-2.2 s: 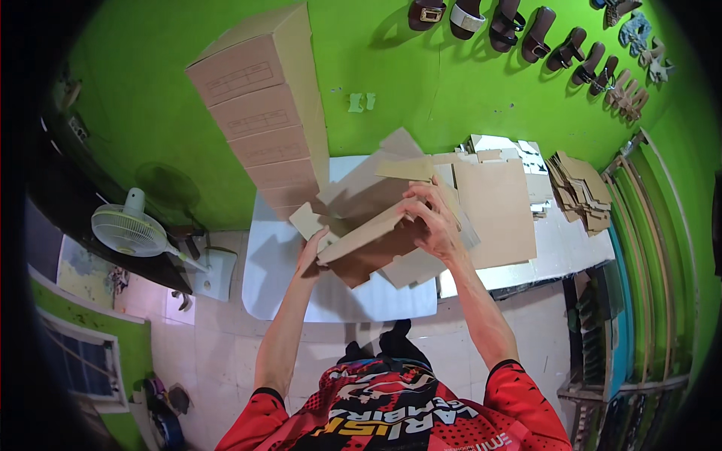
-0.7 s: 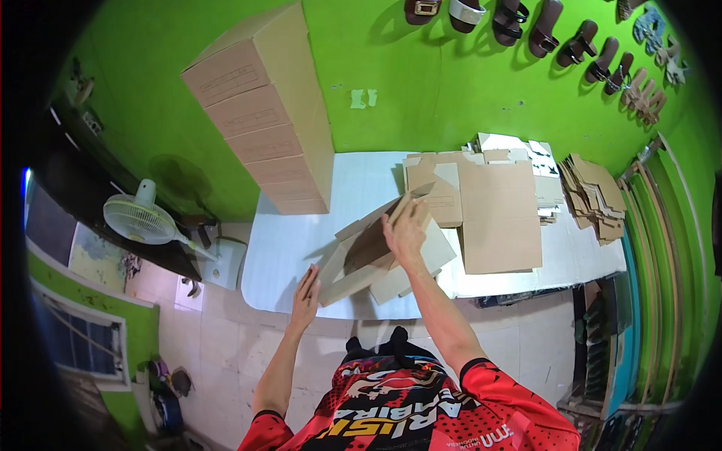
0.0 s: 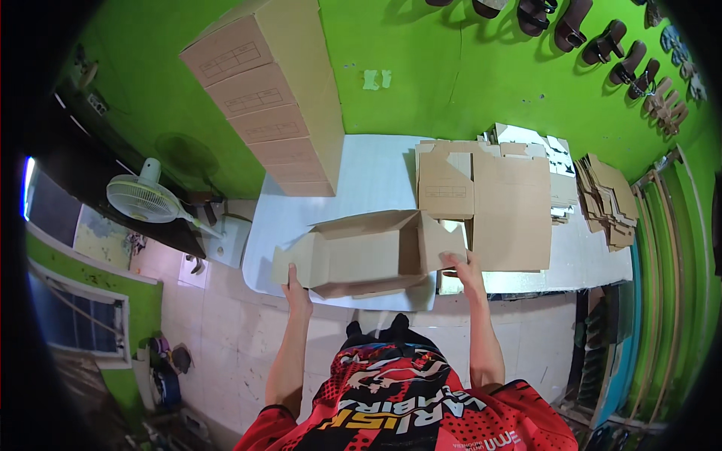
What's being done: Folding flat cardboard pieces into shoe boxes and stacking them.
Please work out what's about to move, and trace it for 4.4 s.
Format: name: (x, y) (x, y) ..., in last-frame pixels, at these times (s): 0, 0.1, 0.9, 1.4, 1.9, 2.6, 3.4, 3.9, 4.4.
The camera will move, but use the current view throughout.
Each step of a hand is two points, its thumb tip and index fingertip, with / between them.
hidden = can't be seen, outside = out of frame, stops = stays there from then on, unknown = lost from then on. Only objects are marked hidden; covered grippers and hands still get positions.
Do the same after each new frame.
left hand: (292, 267)/(290, 260) (287, 270)/(279, 271) (314, 256)/(310, 220) (325, 247)/(323, 213) (340, 234)/(336, 234) (327, 293)/(337, 266) (340, 296)/(336, 291) (337, 305)/(335, 286) (349, 297)/(341, 270)
right hand: (443, 253)/(446, 249) (440, 257)/(455, 245) (392, 253)/(396, 242) (381, 227)/(378, 219) (390, 233)/(388, 227) (399, 297)/(388, 273) (375, 295)/(374, 290) (412, 292)/(418, 267) (398, 305)/(400, 283)

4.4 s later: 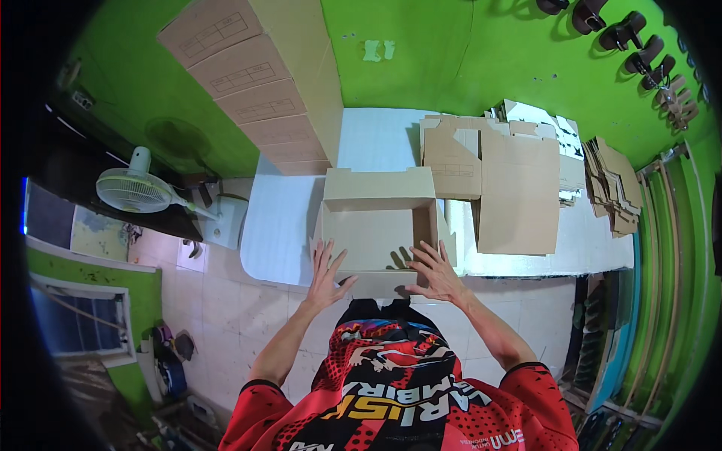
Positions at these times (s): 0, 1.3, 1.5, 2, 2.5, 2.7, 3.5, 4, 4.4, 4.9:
left hand: (356, 280)/(347, 252) (319, 202)/(318, 190) (323, 202)/(324, 191) (318, 205)/(321, 200) (346, 203)/(346, 201) (344, 201)/(345, 201) (283, 224)/(279, 229) (307, 222)/(291, 216) (290, 232)/(291, 231) (366, 270)/(358, 242)
right hand: (406, 289)/(409, 266) (445, 190)/(443, 185) (430, 194)/(427, 188) (442, 204)/(435, 200) (365, 203)/(369, 200) (386, 203)/(390, 202) (397, 203)/(401, 188) (393, 218)/(398, 204) (382, 218)/(387, 201) (378, 235)/(369, 215)

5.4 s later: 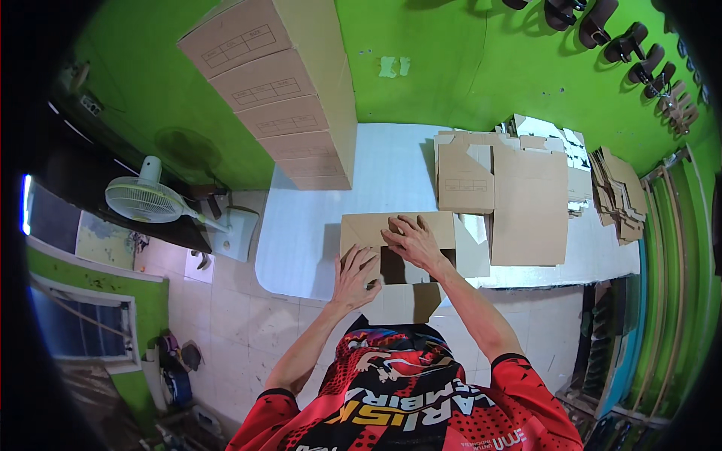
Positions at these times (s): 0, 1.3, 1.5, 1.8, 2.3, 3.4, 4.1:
brown cardboard shoe box: (396, 255) (402, 251) (402, 251) (394, 249) (382, 266) (401, 235) (400, 240)
left hand: (378, 283)/(378, 255) (372, 244)/(366, 222) (375, 226)/(368, 209) (360, 238)/(350, 225) (387, 309)/(382, 309) (374, 276)/(367, 250) (394, 274)/(386, 252)
right hand: (393, 247)/(386, 231) (409, 260)/(418, 247) (428, 293)/(427, 300) (412, 281)/(424, 280) (380, 260)/(392, 238) (385, 282)/(385, 253) (383, 241)/(387, 239)

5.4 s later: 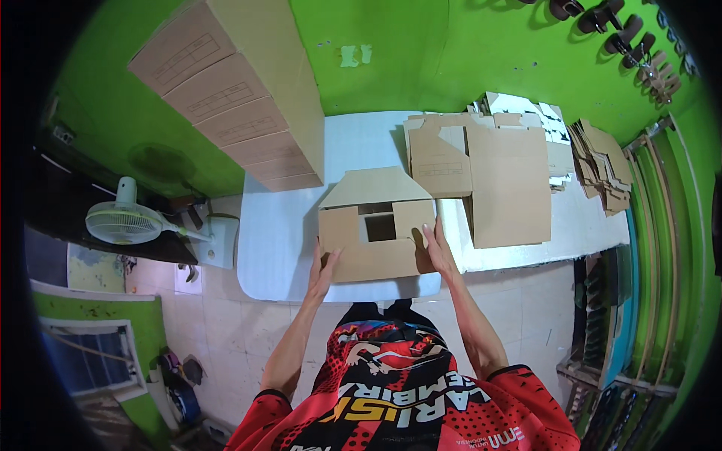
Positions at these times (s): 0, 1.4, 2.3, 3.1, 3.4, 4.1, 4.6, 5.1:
left hand: (338, 253)/(317, 238) (319, 210)/(324, 206) (340, 225)/(324, 207) (393, 286)/(389, 248) (391, 284)/(390, 244) (390, 285)/(389, 242) (338, 253)/(306, 228) (356, 256)/(325, 207)
right hand: (424, 226)/(439, 215) (433, 203)/(424, 203) (386, 223)/(398, 193) (378, 231)/(385, 205) (378, 227)/(385, 204) (389, 216)/(392, 193) (428, 225)/(435, 212) (395, 251)/(410, 206)

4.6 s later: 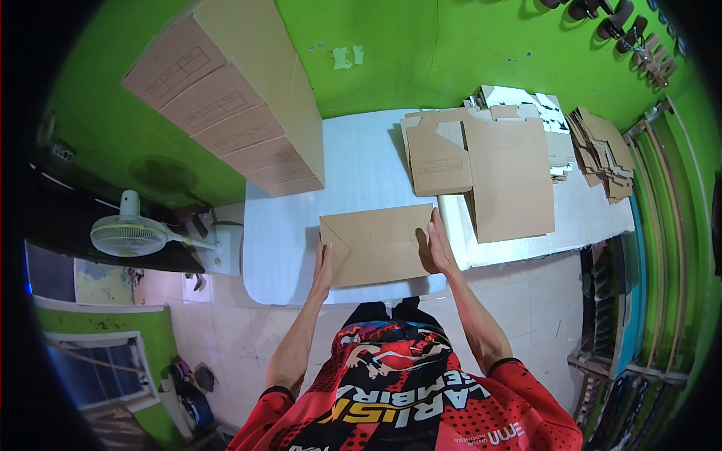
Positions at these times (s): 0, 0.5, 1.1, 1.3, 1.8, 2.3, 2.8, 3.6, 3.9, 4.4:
left hand: (342, 255)/(309, 232) (360, 257)/(327, 210) (323, 220)/(324, 225) (305, 218)/(317, 228) (281, 278)/(276, 246) (334, 303)/(323, 283) (319, 252)/(317, 239) (327, 271)/(322, 251) (337, 284)/(332, 263) (336, 276)/(328, 253)
right hand: (430, 222)/(437, 209) (398, 250)/(411, 204) (435, 202)/(437, 202) (450, 201)/(448, 193) (472, 253)/(482, 210) (445, 285)/(448, 262) (440, 243)/(439, 233) (441, 278)/(444, 265) (440, 279)/(440, 270) (443, 262)/(445, 244)

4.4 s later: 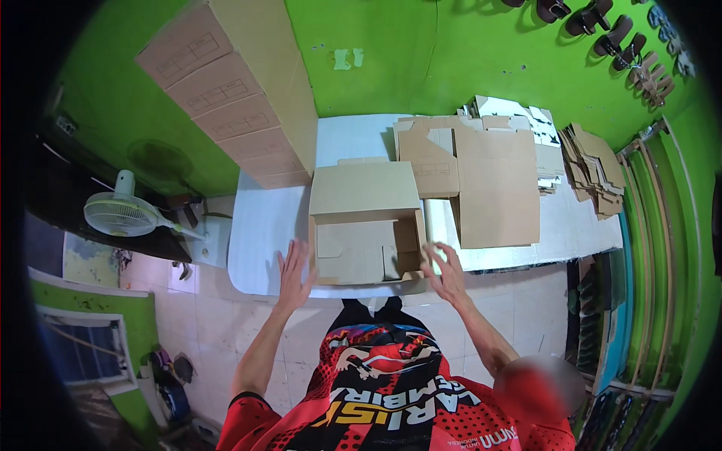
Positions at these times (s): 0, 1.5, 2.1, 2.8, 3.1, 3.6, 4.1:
left hand: (318, 269)/(313, 245) (312, 204)/(309, 188) (283, 219)/(306, 214) (345, 289)/(343, 258) (345, 286)/(342, 258) (343, 280)/(349, 257) (336, 260)/(337, 240)
right hand: (425, 263)/(429, 245) (423, 196)/(419, 185) (454, 206)/(427, 204) (391, 288)/(386, 260) (391, 284)/(386, 260) (393, 264)/(393, 237) (409, 289)/(415, 262)

